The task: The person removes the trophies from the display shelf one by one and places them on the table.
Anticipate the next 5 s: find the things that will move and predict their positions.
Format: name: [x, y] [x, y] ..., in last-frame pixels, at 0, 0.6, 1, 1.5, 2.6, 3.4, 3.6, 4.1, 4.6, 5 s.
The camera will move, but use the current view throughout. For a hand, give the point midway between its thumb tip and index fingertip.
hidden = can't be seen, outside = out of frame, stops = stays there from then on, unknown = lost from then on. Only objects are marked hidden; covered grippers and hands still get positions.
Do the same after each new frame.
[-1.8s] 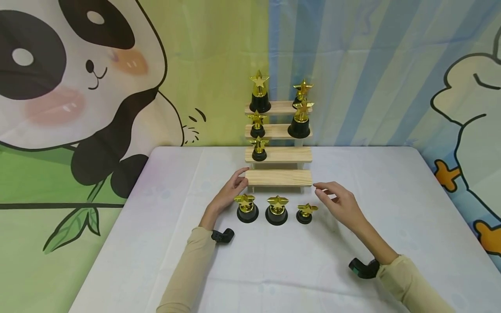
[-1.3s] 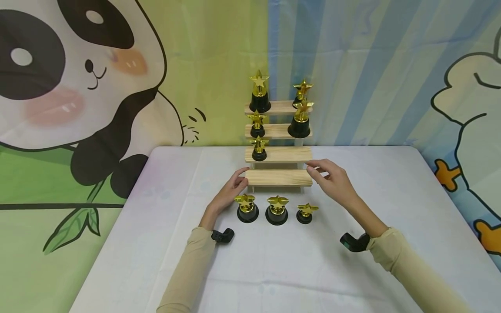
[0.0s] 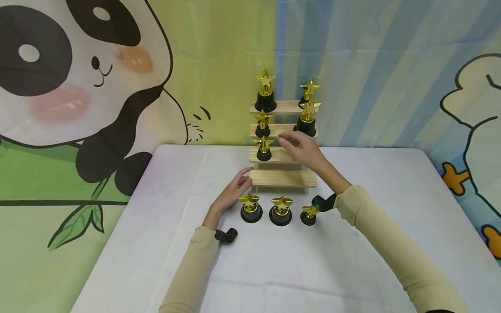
small gold star trophy with black base: [264, 150] [264, 150] [264, 151] [264, 151] [263, 151] [268, 152] [271, 153] [283, 160] [296, 159] [317, 171]
right hand: [278, 138] [266, 136] [261, 137] [259, 138] [259, 139] [265, 140] [267, 141] [280, 146] [294, 145] [316, 158]

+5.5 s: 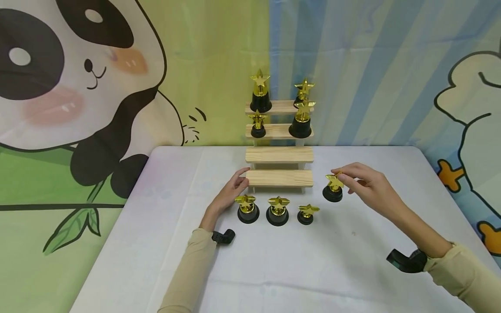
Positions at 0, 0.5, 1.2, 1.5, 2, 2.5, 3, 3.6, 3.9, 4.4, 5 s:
small gold star trophy with black base: [333, 189] [340, 206] [337, 220] stops
right hand: [335, 177] [342, 195] [339, 208] [337, 211] [337, 213] [342, 214] [350, 176] [328, 118] [317, 103] [307, 98] [302, 99]

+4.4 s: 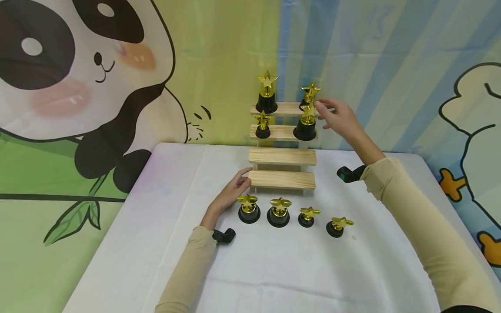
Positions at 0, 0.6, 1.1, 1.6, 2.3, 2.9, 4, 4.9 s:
large gold star trophy with black base: [306, 123] [306, 124] [305, 124] [305, 125] [304, 127] [299, 133] [269, 171] [250, 220]
right hand: [314, 101] [308, 102] [308, 103] [307, 104] [306, 106] [300, 111] [270, 149] [246, 206]

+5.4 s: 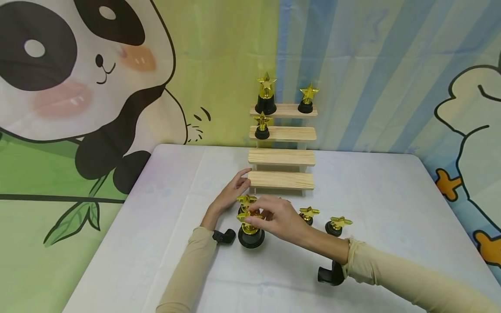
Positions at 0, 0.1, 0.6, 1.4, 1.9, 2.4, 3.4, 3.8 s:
right hand: [245, 219] [245, 220] [245, 227] [244, 233] [248, 226] [254, 185] [271, 136] [270, 117]

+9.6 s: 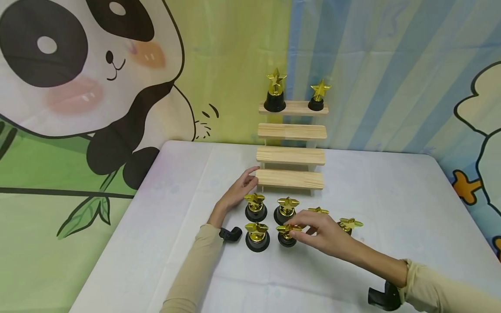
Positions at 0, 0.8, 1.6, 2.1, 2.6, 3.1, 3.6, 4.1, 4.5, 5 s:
right hand: [286, 232] [284, 239] [284, 241] [284, 240] [288, 237] [302, 206] [316, 141] [324, 101] [327, 81] [322, 79]

